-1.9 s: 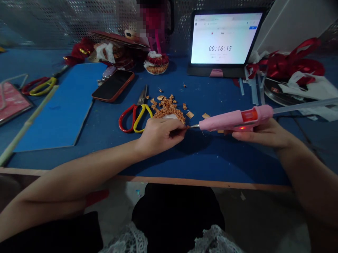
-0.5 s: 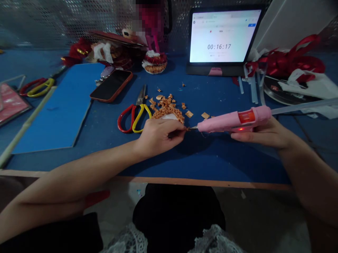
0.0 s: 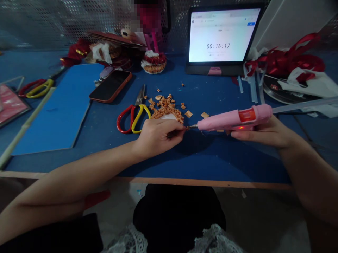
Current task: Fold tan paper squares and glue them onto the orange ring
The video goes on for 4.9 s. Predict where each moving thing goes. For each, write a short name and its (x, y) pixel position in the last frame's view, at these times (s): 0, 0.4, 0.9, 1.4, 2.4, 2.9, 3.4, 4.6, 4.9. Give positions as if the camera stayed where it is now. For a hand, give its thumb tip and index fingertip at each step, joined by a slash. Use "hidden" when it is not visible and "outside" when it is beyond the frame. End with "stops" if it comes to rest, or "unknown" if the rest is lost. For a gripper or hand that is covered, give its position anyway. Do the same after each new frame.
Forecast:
pink hot glue gun: (238, 119) (238, 119) (243, 118) (239, 122) (252, 101) (249, 110) (239, 117) (244, 93) (243, 94)
right hand: (234, 137)/(227, 128) (234, 138)/(224, 127) (237, 137)/(231, 128) (235, 141)/(223, 128) (242, 117)/(239, 114) (240, 129)/(236, 126) (234, 135)/(229, 127) (235, 105)/(247, 113) (242, 112)/(262, 107)

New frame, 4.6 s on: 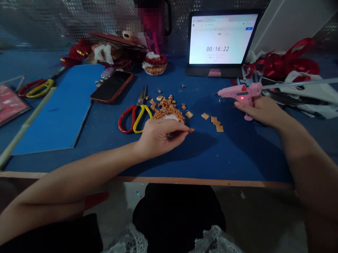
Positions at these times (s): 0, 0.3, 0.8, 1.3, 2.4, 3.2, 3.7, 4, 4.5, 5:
small folded tan paper piece: (192, 130) (191, 129) (198, 139) (199, 143) (197, 139) stops
left hand: (186, 132)/(189, 132) (187, 131)/(190, 131) (193, 140)/(199, 141) (193, 146)/(199, 144) (192, 141)/(195, 141) (193, 146)/(191, 151) (193, 146)/(190, 151) (192, 143)/(194, 143) stops
right hand: (235, 106)/(246, 114) (241, 112)/(260, 108) (204, 142)/(200, 140) (202, 145)/(202, 149) (203, 145)/(200, 140) (201, 149)/(199, 148) (200, 148)/(199, 148) (202, 145)/(199, 144) stops

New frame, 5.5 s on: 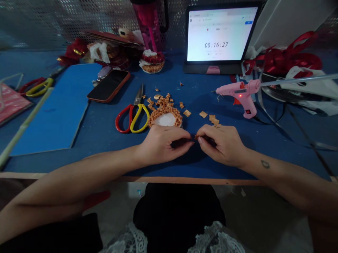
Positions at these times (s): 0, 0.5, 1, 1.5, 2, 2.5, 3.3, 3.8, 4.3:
small folded tan paper piece: (193, 138) (170, 104) (164, 98) hidden hidden hidden hidden hidden hidden
tan paper square: (187, 113) (187, 113) (187, 113) (187, 113) (186, 113) (185, 113) (193, 133) stops
left hand: (192, 143)/(190, 140) (171, 107)/(170, 107) (164, 99)/(164, 98) (191, 167)/(188, 160) (188, 171)/(186, 165) (188, 186)/(170, 188) (194, 160)/(190, 146) (193, 162)/(190, 148) (194, 167)/(192, 150)
right hand: (200, 140)/(199, 140) (205, 136)/(206, 137) (214, 119)/(214, 117) (193, 128)/(185, 115) (196, 116)/(193, 114) (189, 112)/(190, 115) (198, 137)/(197, 137) (219, 126)/(223, 126) (251, 108)/(253, 102)

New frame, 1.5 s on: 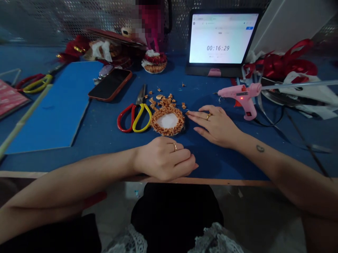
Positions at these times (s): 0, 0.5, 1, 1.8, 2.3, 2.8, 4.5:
pink hot glue gun: (242, 96) (242, 96) (242, 96) (242, 96) (242, 96) (242, 96) (230, 123)
tan paper square: (187, 113) (189, 113) (188, 113) (196, 134) stops
left hand: (194, 167)/(191, 160) (191, 171)/(189, 165) (192, 186)/(174, 187) (196, 160)/(193, 147) (196, 162)/(193, 148) (197, 167)/(195, 151) (195, 165)/(195, 151)
right hand: (196, 129)/(188, 116) (198, 117)/(195, 114) (192, 112)/(192, 115) (201, 138)/(200, 138) (221, 127)/(225, 127) (252, 110)/(253, 105) (235, 139)/(224, 128)

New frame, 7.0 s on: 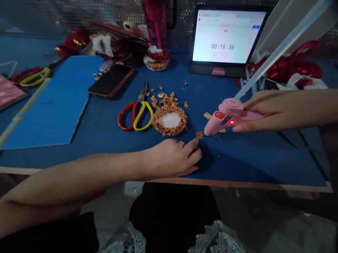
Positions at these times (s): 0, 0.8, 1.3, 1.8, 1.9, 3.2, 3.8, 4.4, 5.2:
pink hot glue gun: (230, 117) (244, 97) (251, 88) (241, 95) stops
tan paper square: (199, 135) (199, 135) (199, 134) (199, 135) (199, 134) (199, 135) (199, 135) (201, 142) (200, 142)
left hand: (197, 167)/(197, 151) (197, 167)/(197, 152) (197, 168)/(197, 152) (197, 167)/(197, 152) (197, 168)/(197, 152) (198, 166)/(196, 152) (199, 166)/(196, 152) (197, 146)/(194, 143) (193, 147)/(194, 145)

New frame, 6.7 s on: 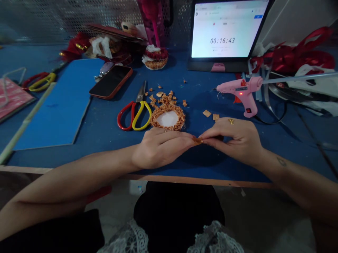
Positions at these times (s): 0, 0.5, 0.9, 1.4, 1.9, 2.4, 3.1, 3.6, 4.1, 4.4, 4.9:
left hand: (190, 147)/(195, 144) (189, 146)/(193, 145) (188, 144)/(195, 141) (188, 144)/(199, 142) (187, 145)/(197, 139) (189, 141)/(192, 137) (190, 150)/(186, 155) (191, 148)/(194, 148) (190, 147)/(188, 151) (188, 148)/(184, 155) (188, 147)/(184, 154)
right hand: (204, 140)/(201, 140) (204, 141)/(201, 144) (205, 144)/(201, 145) (203, 146)/(200, 145) (199, 147)/(193, 145) (202, 145)/(198, 145) (200, 151)/(199, 155) (202, 147)/(201, 147) (201, 148)/(198, 150) (197, 149)/(196, 150) (198, 148)/(197, 149)

